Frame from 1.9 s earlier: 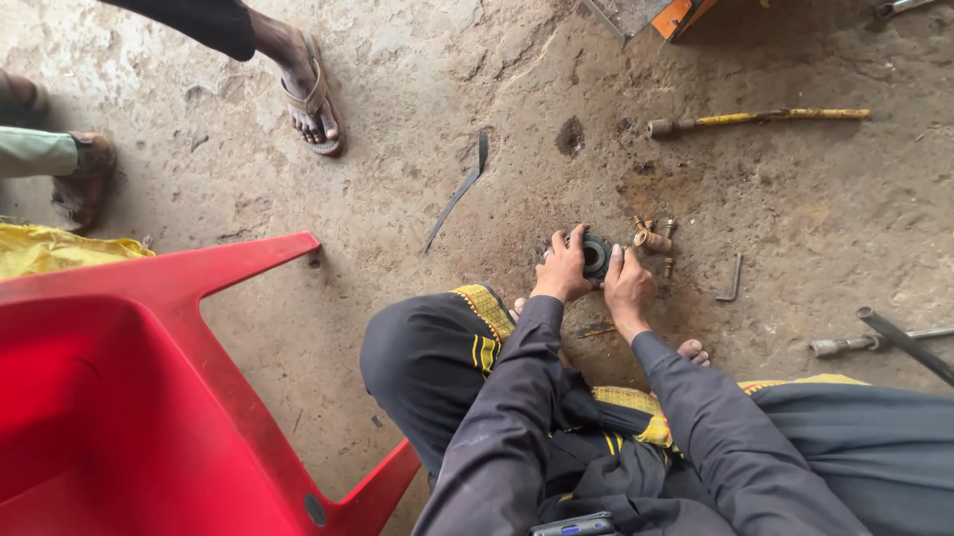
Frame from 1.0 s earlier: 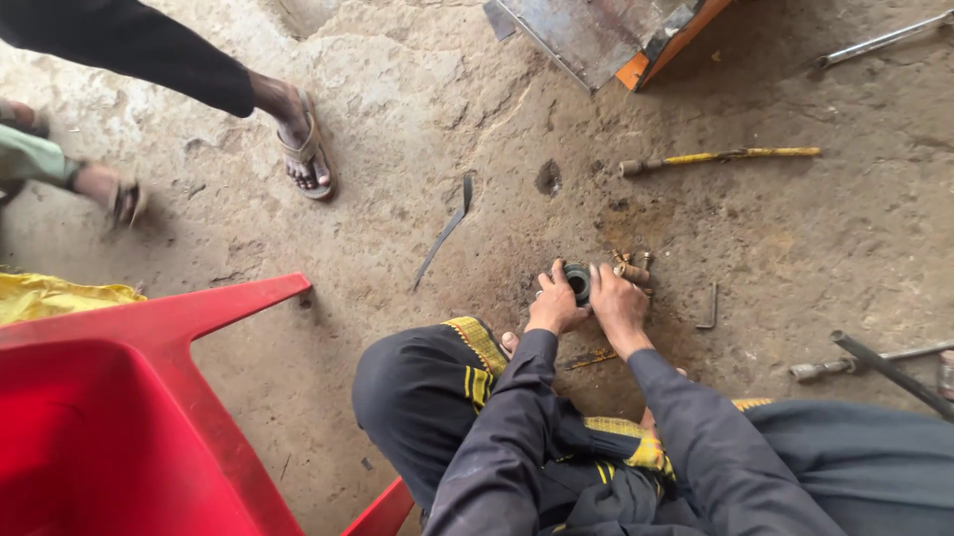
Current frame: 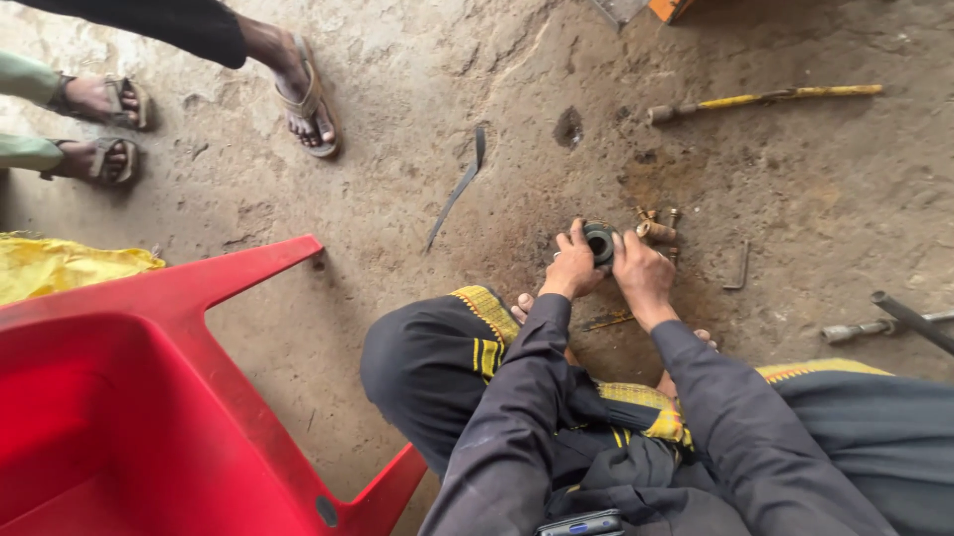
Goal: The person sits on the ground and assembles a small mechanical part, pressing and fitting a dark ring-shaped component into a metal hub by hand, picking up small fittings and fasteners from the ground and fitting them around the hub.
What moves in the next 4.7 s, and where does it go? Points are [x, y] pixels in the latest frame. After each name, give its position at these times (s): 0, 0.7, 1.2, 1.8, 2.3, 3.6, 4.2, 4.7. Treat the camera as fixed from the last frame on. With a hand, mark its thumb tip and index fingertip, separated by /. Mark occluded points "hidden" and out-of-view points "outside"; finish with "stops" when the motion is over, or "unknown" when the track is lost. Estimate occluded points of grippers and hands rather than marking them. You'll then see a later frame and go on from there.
dark round metal hub: [598, 244] [600, 244] [612, 239] [623, 236] [617, 234] [618, 231] [597, 249] [600, 255]
small folded piece of sandpaper: hidden hidden [607, 245] hidden hidden hidden [669, 224] [650, 204]
left hand: [607, 272]/[575, 217] [613, 274]/[581, 218] [620, 269]/[589, 207] [636, 255]/[601, 192] [629, 266]/[604, 202] [641, 249]/[607, 194] [614, 273]/[584, 222] [580, 209]/[568, 213]
right hand: [614, 232]/[624, 245] [617, 231]/[630, 244] [627, 224]/[639, 237] [643, 222]/[655, 231] [663, 251]/[669, 257] [714, 185]/[710, 179] [652, 221]/[646, 211] [639, 178]/[625, 180]

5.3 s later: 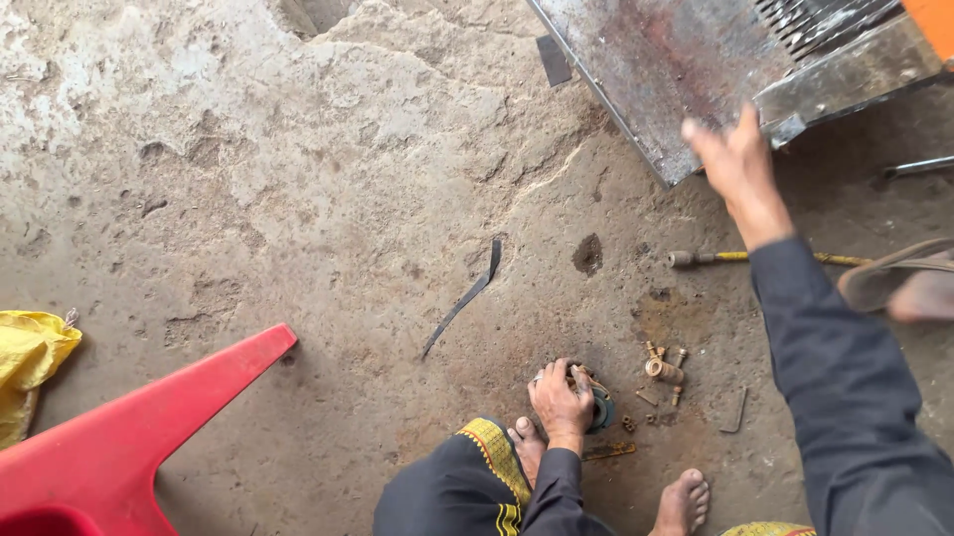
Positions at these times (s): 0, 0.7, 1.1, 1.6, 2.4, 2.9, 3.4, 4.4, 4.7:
small folded piece of sandpaper: hidden hidden outside [951, 92] hidden hidden outside outside [690, 439]
left hand: [581, 371]/[571, 363] [577, 366]/[571, 360] [569, 362]/[567, 357] [572, 357]/[570, 354] [572, 353]/[557, 345] [575, 356]/[570, 350] [579, 353]/[572, 347] [627, 420]/[579, 354] [614, 438]/[575, 362]
right hand: [698, 121]/[731, 93] outside outside/[951, 13] outside outside outside outside outside [718, 405]/[688, 409]

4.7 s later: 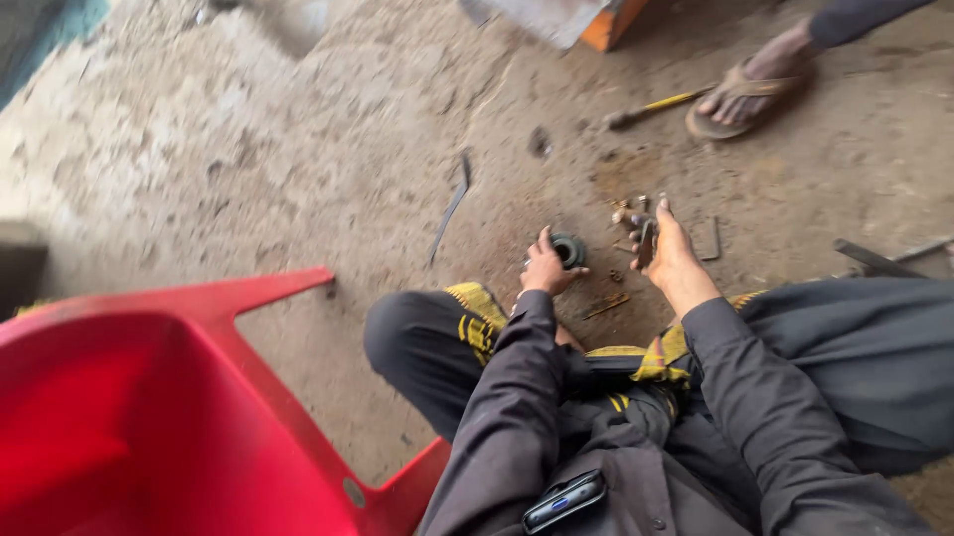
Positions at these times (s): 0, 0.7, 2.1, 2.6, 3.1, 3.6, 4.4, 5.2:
small folded piece of sandpaper: [645, 243] [588, 272] [582, 262] [579, 259] hidden hidden hidden hidden
left hand: [591, 272]/[544, 220] [583, 283]/[542, 230] [571, 287]/[541, 233] [573, 288]/[541, 235] [573, 286]/[537, 238] [570, 290]/[535, 242] stops
right hand: [657, 203]/[636, 217] [581, 258]/[585, 243] [578, 258]/[591, 263] [578, 256]/[587, 260] [575, 251]/[584, 255] [572, 256]/[582, 261] stops

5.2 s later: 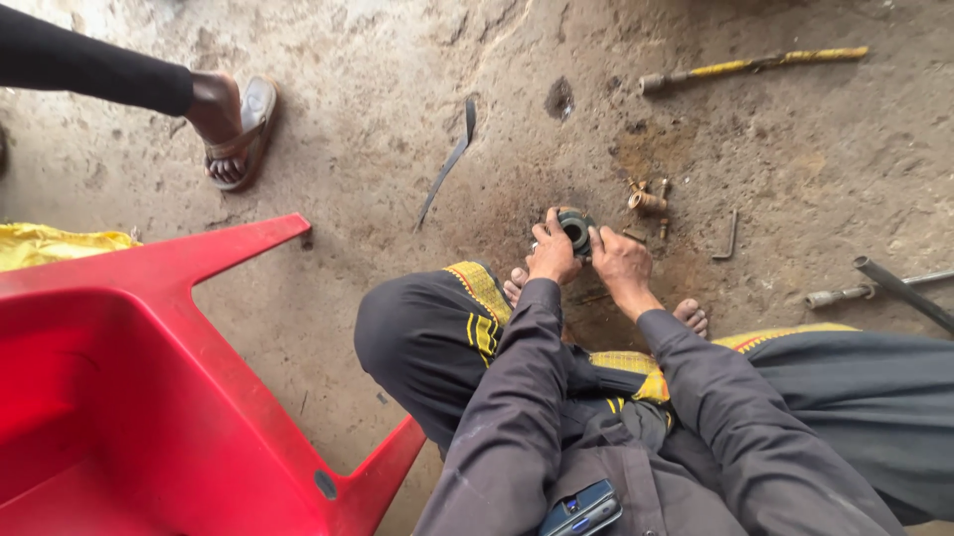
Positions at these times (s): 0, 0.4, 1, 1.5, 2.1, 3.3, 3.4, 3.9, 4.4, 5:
dark round metal hub: [571, 232] [570, 231] [565, 223] [565, 214] [568, 212] [573, 201] stops
left hand: [582, 263]/[550, 206] [584, 262]/[546, 205] [571, 262]/[549, 193] [579, 242]/[532, 188] [578, 240]/[541, 174] [582, 232]/[551, 164] stops
right hand: [589, 224]/[601, 237] [587, 220]/[599, 233] [584, 220]/[584, 222] [587, 205]/[594, 217] [584, 201]/[591, 212] [588, 191]/[595, 201] stops

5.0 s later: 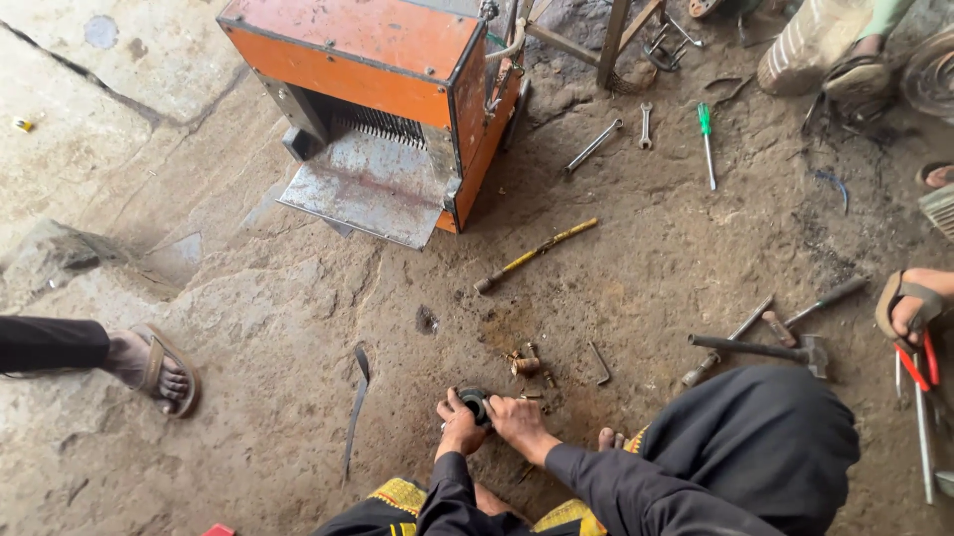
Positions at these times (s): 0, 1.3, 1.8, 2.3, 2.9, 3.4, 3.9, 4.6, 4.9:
small folded piece of sandpaper: hidden hidden hidden hidden hidden hidden hidden [504, 243] [509, 319]
right hand: [478, 393]/[490, 400] [476, 393]/[489, 398] [478, 391]/[490, 396] [477, 396]/[491, 402] [480, 402]/[494, 408] [477, 398]/[491, 404] [473, 392]/[485, 396] [493, 242]/[499, 211] [481, 263]/[502, 267]

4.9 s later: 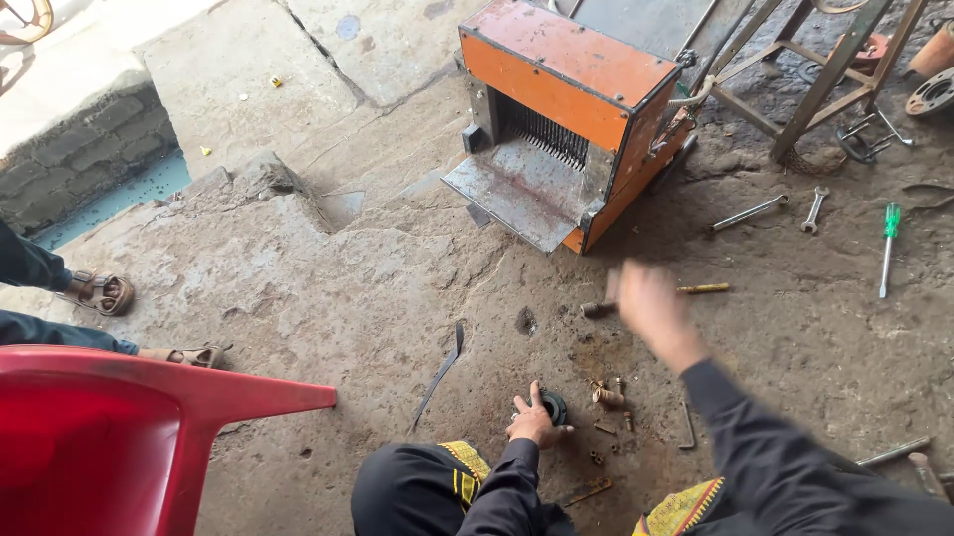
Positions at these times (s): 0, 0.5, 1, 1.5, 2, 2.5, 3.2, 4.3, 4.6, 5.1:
small folded piece of sandpaper: [624, 327] [595, 400] [585, 399] [574, 397] [581, 401] [578, 409] [584, 371] [581, 412] [588, 419] hidden
left hand: [575, 431]/[529, 376] [572, 430]/[528, 375] [567, 432]/[528, 374] [570, 433]/[528, 377] [570, 435]/[528, 375] [567, 436]/[529, 376] [571, 437]/[530, 377] [563, 435]/[533, 378] [559, 424]/[538, 379] [555, 421]/[542, 381]
right hand: [608, 274]/[627, 285] [576, 398]/[588, 393] [558, 391]/[573, 394] [566, 391]/[576, 385] [568, 381]/[572, 378] [569, 390]/[579, 389] [581, 350]/[578, 343] [568, 402]/[576, 396] [570, 416]/[582, 414] [588, 384]/[600, 381]

